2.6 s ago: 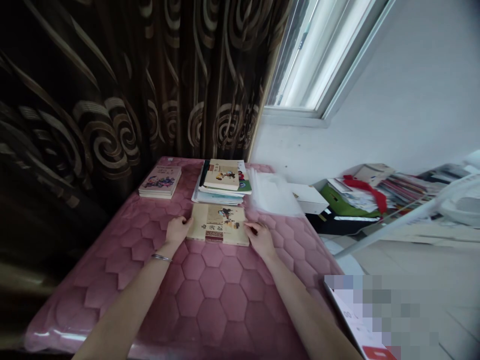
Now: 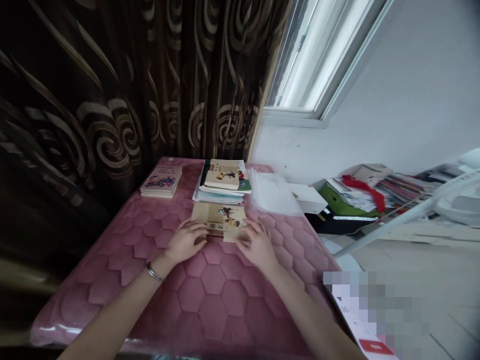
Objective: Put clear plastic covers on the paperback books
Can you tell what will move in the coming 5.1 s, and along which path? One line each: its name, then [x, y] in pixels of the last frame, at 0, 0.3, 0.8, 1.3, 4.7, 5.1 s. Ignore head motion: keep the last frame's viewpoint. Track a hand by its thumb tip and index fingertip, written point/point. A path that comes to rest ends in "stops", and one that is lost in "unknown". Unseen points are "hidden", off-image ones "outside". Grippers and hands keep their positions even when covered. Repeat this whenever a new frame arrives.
beige illustrated paperback book: [218, 222] [218, 220] [219, 222] [218, 221] [224, 236] [224, 234]
left hand: [203, 239]/[208, 234] [213, 239]/[217, 240] [198, 237]/[198, 241] [191, 236]/[192, 242] [217, 229]/[221, 217] [215, 240]/[215, 224]
right hand: [236, 239]/[238, 235] [216, 240]/[214, 240] [240, 240]/[240, 243] [248, 241]/[243, 243] [238, 234]/[241, 227] [239, 234]/[236, 225]

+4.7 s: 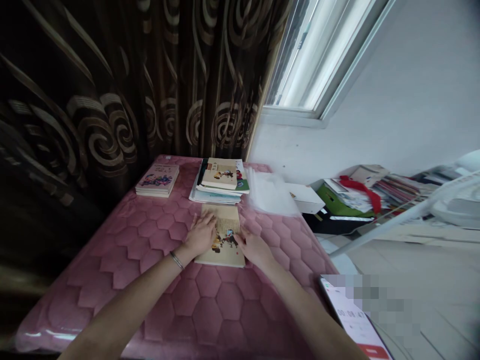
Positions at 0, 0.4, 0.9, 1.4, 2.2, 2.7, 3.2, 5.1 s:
beige illustrated paperback book: [221, 236] [221, 234] [220, 233] [221, 233] [220, 234] [220, 233] [227, 218] [230, 222]
left hand: [214, 229]/[219, 217] [211, 241]/[212, 224] [201, 250]/[198, 232] [200, 249]/[198, 231] [203, 224]/[200, 214] unknown
right hand: [235, 235]/[238, 227] [236, 235]/[233, 225] [213, 265]/[211, 242] [237, 273]/[239, 246] [237, 222]/[235, 217] [236, 230]/[233, 226] [244, 223]/[238, 219] [244, 227]/[237, 219]

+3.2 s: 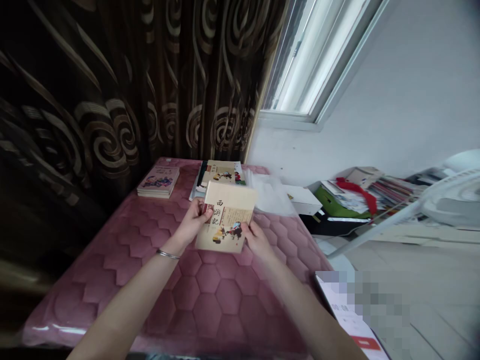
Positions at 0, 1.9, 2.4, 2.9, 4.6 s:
beige illustrated paperback book: [226, 217] [228, 221] [224, 220] [220, 234] [222, 234]
left hand: [213, 210]/[208, 206] [203, 222]/[209, 214] [212, 215]/[211, 214] [205, 230]/[206, 217] [212, 231]/[209, 230]
right hand: [242, 222]/[236, 218] [242, 225]/[236, 218] [239, 214]/[235, 218] [234, 228]/[235, 224] [236, 238]/[235, 247]

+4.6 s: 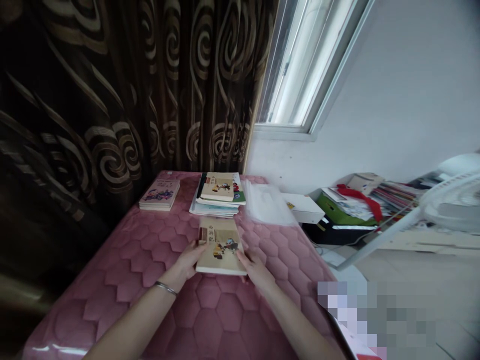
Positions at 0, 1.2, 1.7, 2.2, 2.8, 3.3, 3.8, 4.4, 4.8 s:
beige illustrated paperback book: [221, 246] [159, 187] stops
left hand: [211, 242]/[208, 242] [148, 188]/[149, 193] [143, 202]/[144, 197] [143, 205]/[142, 198] [143, 206]/[143, 198] [142, 212]/[138, 203] [193, 246]/[195, 239] [197, 247]/[202, 242] [197, 247]/[202, 243]
right hand: [235, 250]/[234, 259] [168, 189]/[167, 193] unknown

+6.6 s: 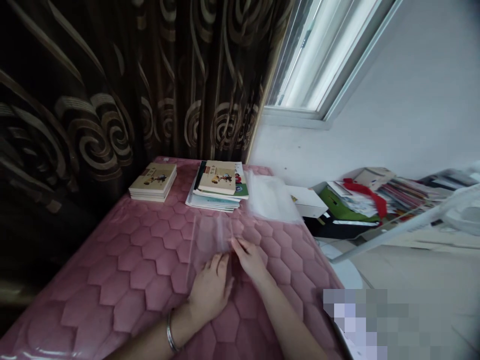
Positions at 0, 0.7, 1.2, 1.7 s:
clear plastic book cover: [212, 250] [211, 252] [213, 260] [213, 255]
left hand: [228, 277]/[229, 256] [160, 246]/[154, 240] [181, 259]/[183, 244] [233, 288]/[235, 257]
right hand: [232, 238]/[224, 243] [246, 243]/[240, 237] [250, 253]/[245, 248] [252, 257]/[247, 244]

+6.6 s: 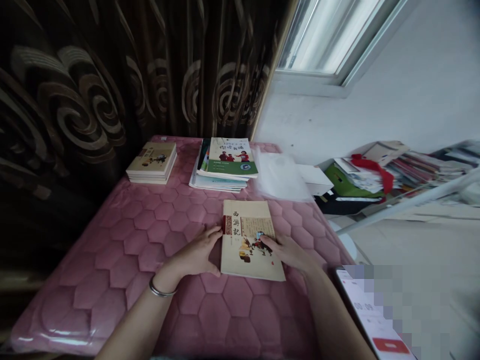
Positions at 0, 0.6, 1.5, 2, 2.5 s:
left hand: [218, 275]/[228, 230] [217, 277]/[226, 232] [223, 282]/[225, 240] [225, 282]/[226, 241] [226, 280]/[225, 235]

